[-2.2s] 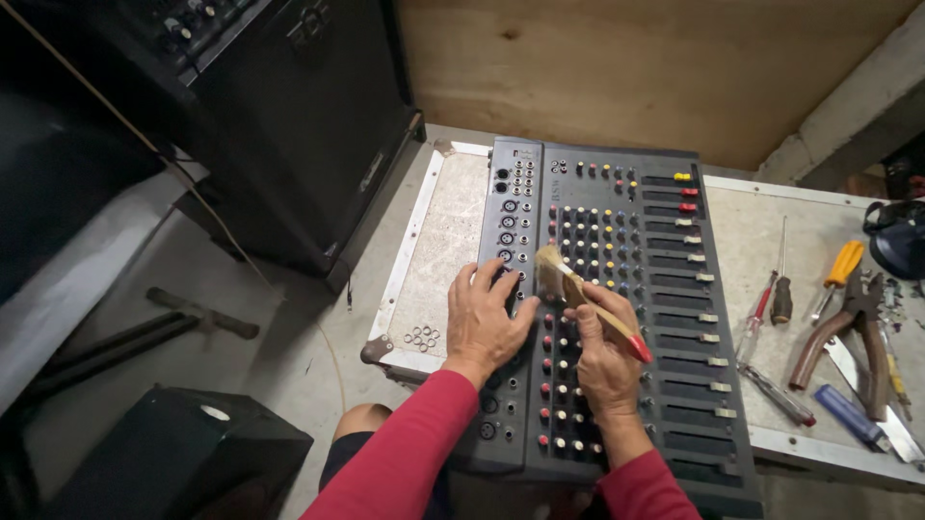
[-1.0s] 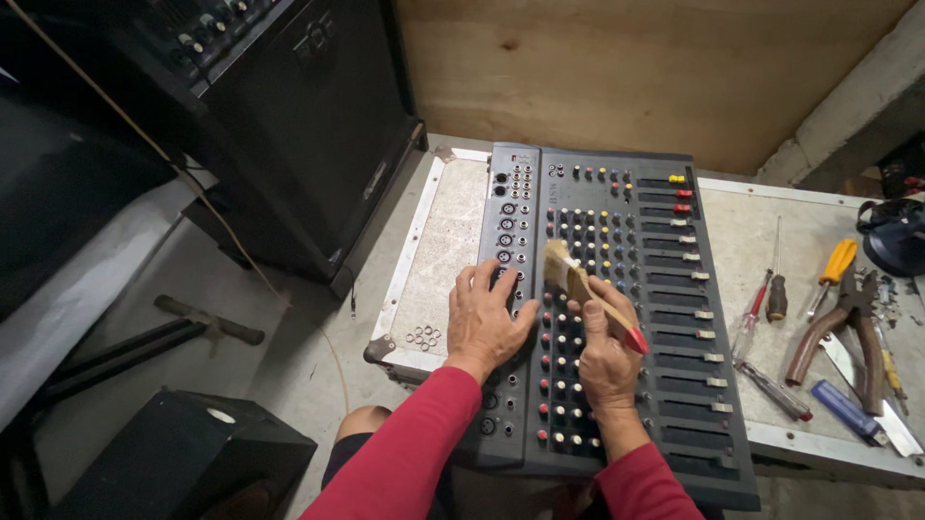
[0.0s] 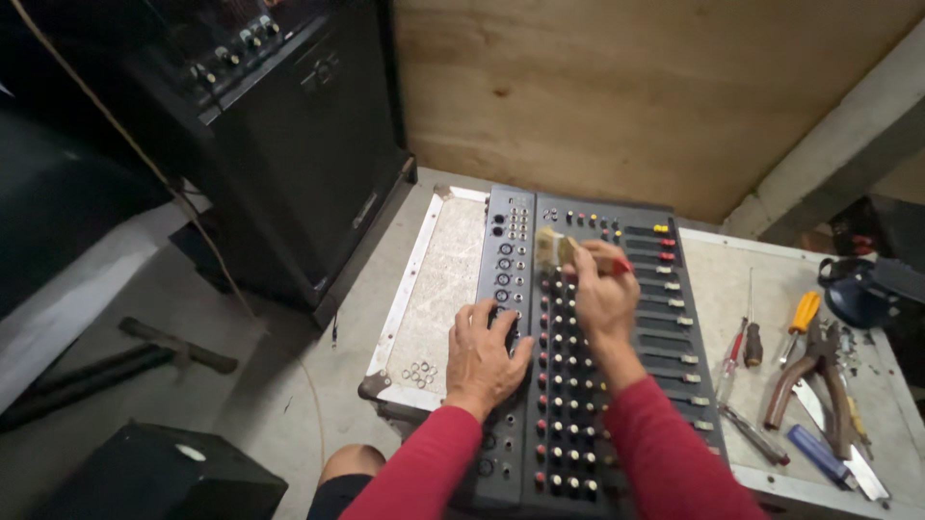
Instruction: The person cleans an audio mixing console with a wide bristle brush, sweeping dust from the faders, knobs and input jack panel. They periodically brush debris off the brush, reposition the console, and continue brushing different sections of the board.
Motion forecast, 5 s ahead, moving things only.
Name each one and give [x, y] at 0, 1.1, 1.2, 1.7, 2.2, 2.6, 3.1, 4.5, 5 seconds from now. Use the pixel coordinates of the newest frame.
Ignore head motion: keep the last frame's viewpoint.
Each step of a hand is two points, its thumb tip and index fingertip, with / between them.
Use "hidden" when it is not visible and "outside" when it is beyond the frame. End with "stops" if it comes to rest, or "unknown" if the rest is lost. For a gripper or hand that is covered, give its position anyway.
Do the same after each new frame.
wide bristle brush with red-tipped wooden handle: [581, 256] [508, 387] [505, 431] [538, 426] [646, 370] [514, 346] [653, 352] [520, 309] [604, 331]
left hand: [528, 342]/[512, 316] [483, 340]/[485, 324] [483, 331]/[485, 315] [491, 300]/[491, 288] [493, 281]/[489, 268] [495, 276]/[492, 267] [498, 272]/[493, 261] [474, 273]/[470, 267] [474, 283]/[468, 278]
right hand: [582, 244]/[580, 241] [510, 381]/[510, 387] [504, 425]/[507, 429] [544, 427]/[540, 420] [652, 375]/[651, 369] [523, 356]/[519, 345] [651, 349]/[659, 349] [527, 314]/[524, 306] [603, 328]/[610, 321]

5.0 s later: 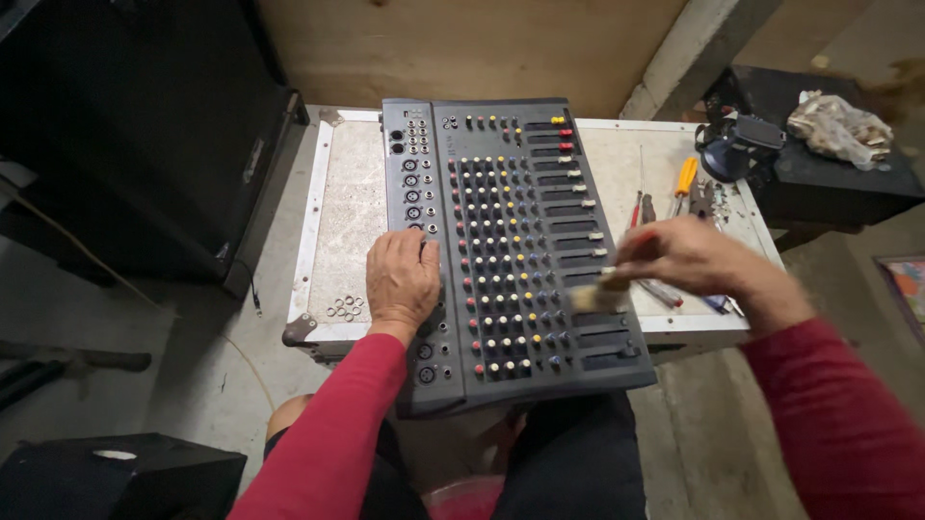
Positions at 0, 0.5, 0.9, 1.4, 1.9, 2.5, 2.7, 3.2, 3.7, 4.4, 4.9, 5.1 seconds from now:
wide bristle brush with red-tipped wooden handle: [614, 277] [489, 273] [657, 232] [497, 246] [568, 271] [507, 263] [501, 270] [499, 275] [499, 275] stops
left hand: [433, 243]/[423, 238] [432, 244]/[424, 241] [425, 252]/[416, 246] [423, 249]/[408, 233] [434, 272]/[426, 261] [425, 270]/[416, 253] [437, 272]/[425, 252] [441, 274]/[421, 251] [449, 271]/[432, 245] [449, 267]/[430, 257] [454, 264]/[435, 237] [452, 262]/[434, 254]
right hand: [615, 274]/[618, 262] [496, 281]/[491, 273] [650, 234]/[655, 220] [509, 249]/[504, 240] [578, 267]/[577, 262] [506, 279]/[509, 267] [491, 290]/[494, 274] [487, 290]/[492, 269] [493, 289]/[494, 265] [496, 283]/[497, 258] stops

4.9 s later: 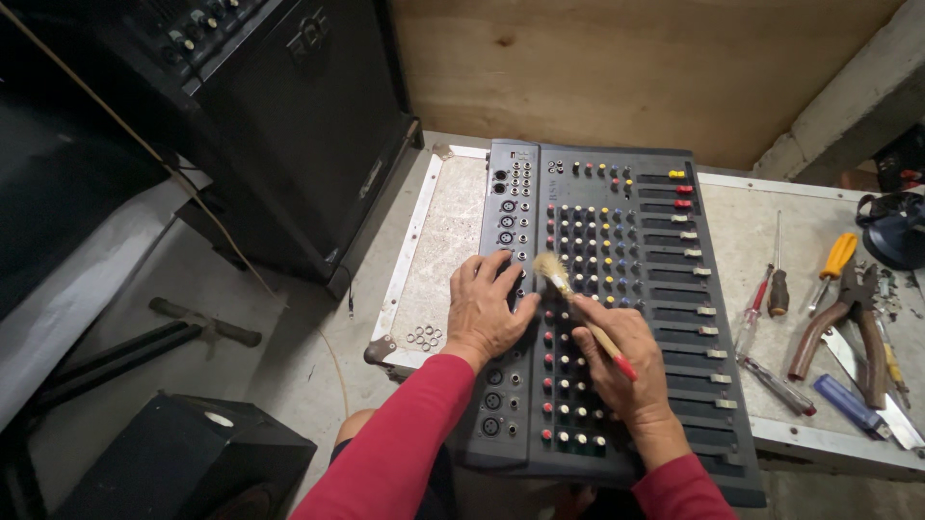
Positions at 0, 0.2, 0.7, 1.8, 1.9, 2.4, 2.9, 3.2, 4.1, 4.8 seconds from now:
wide bristle brush with red-tipped wooden handle: [581, 313] [585, 311] [589, 307] [608, 285] [611, 283] [617, 273] [623, 270] [624, 268] [651, 232] [568, 204]
small metal ring nut: hidden hidden hidden hidden hidden hidden hidden hidden [527, 345] [555, 361]
left hand: [534, 299]/[517, 267] [532, 296]/[513, 285] [535, 291]/[515, 279] [533, 256]/[530, 246] [535, 256]/[531, 247] [539, 242]/[533, 235] [541, 242]/[534, 231] [541, 236]/[534, 237] [528, 347]/[524, 349] [550, 361]/[546, 360]
right hand: [573, 330]/[578, 299] [576, 326]/[583, 295] [580, 322]/[588, 290] [603, 299]/[608, 267] [603, 298]/[609, 265] [608, 290]/[614, 256] [613, 287]/[619, 252] [614, 284]/[622, 249] [649, 221]/[644, 208] [554, 213]/[549, 202]

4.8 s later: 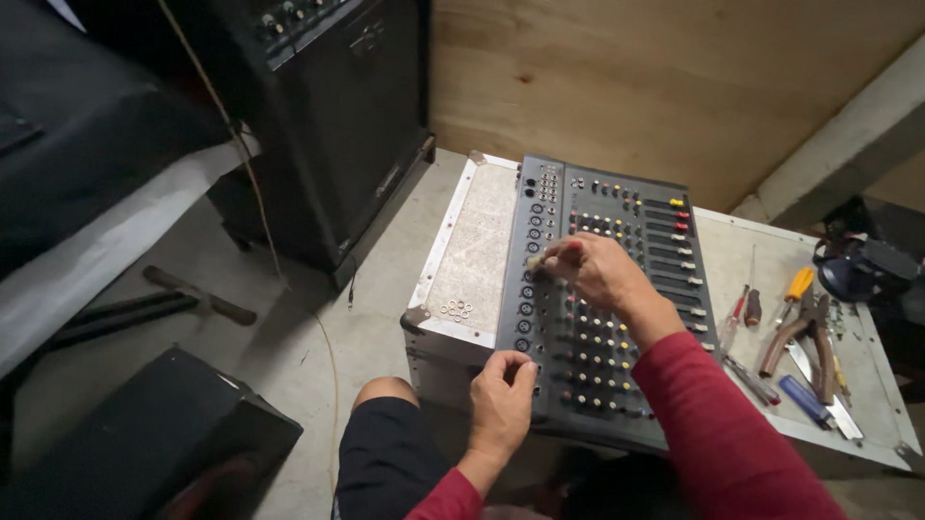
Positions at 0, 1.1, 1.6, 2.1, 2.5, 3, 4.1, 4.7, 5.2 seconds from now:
wide bristle brush with red-tipped wooden handle: [556, 259] [632, 404] [619, 457] [659, 458] [664, 467] [660, 479] [637, 475] [651, 470] [651, 465]
small metal ring nut: [535, 363] [532, 370] [523, 410] [521, 414] [529, 427] [523, 429] [511, 427] [534, 443] [524, 434]
left hand: [531, 362]/[528, 362] [523, 371]/[528, 370] [517, 412]/[525, 414] [511, 417]/[518, 419] [517, 431]/[523, 430] [513, 434]/[519, 432] [504, 430]/[507, 428] [523, 445]/[531, 446] [515, 436]/[522, 440]
right hand: [547, 263]/[544, 255] [658, 399]/[654, 396] [575, 452]/[567, 441] [615, 433]/[603, 423] [621, 440]/[606, 427] [619, 445]/[605, 432] [586, 449]/[578, 442] [620, 439]/[613, 421] [621, 439]/[610, 435]

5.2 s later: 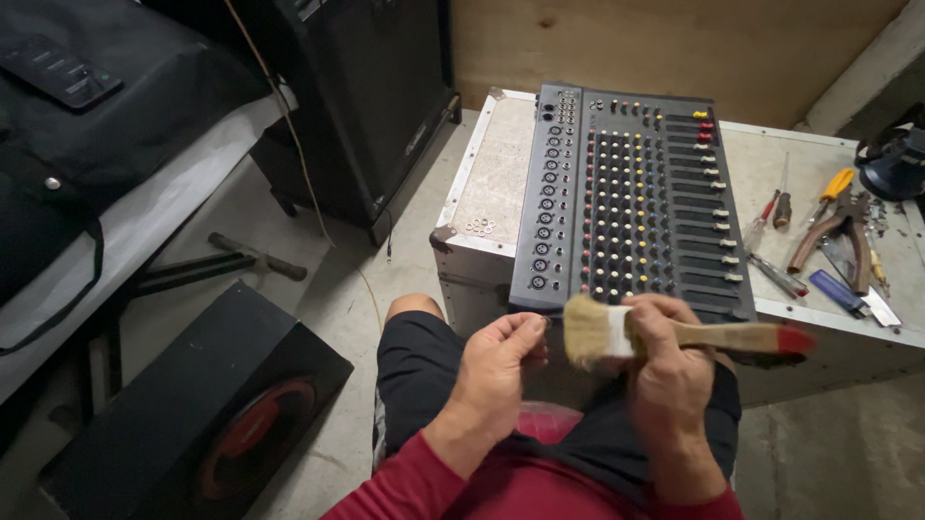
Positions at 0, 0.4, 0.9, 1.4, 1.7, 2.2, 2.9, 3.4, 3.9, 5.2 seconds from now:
wide bristle brush with red-tipped wooden handle: [679, 335] [665, 337] [669, 341] [649, 345] [668, 341] [662, 340] [661, 342] [656, 345] [668, 346] [648, 341]
right hand: [647, 311]/[634, 309] [632, 315]/[618, 319] [638, 320]/[624, 320] [612, 322]/[600, 325] [635, 317]/[622, 316] [627, 318]/[613, 322] [627, 321]/[614, 323] [623, 325]/[611, 325] [635, 321]/[630, 309] [614, 328]/[614, 307]

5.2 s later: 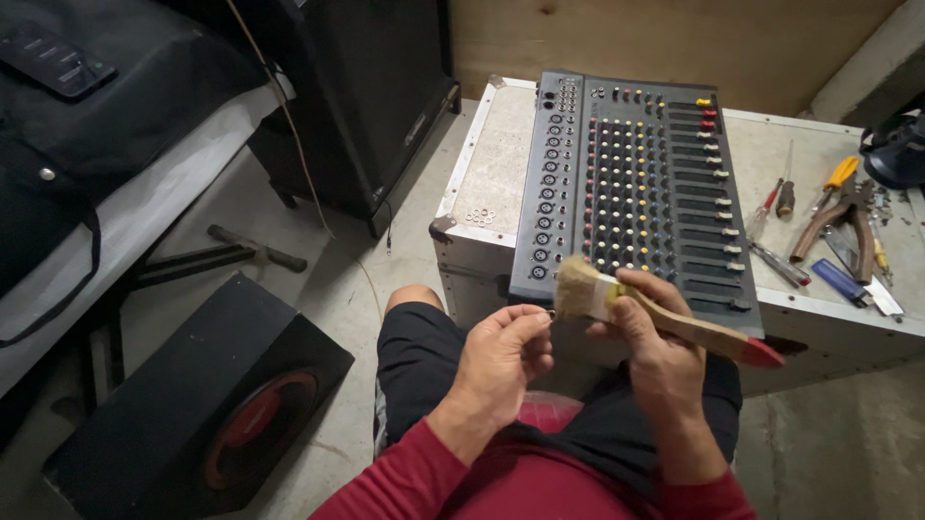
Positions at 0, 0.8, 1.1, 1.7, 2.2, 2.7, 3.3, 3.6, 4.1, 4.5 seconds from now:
wide bristle brush with red-tipped wooden handle: [661, 318] [677, 314] [670, 323] [681, 320] [690, 314] [683, 314] [677, 317] [662, 317] [684, 315] [665, 319]
left hand: [540, 317]/[541, 315] [533, 315]/[533, 327] [535, 314]/[539, 325] [546, 324]/[552, 328] [549, 329]/[552, 332] [540, 319]/[547, 313] [544, 323]/[549, 323] [540, 319]/[546, 320] [537, 320]/[539, 320] [538, 317]/[545, 313]
right hand: [624, 304]/[624, 282] [653, 293]/[638, 277] [640, 306]/[626, 297] [658, 300]/[643, 285] [674, 288]/[657, 274] [663, 291]/[645, 281] [648, 297]/[640, 282] [639, 299]/[623, 288] [667, 287]/[650, 278] [642, 299]/[623, 289]

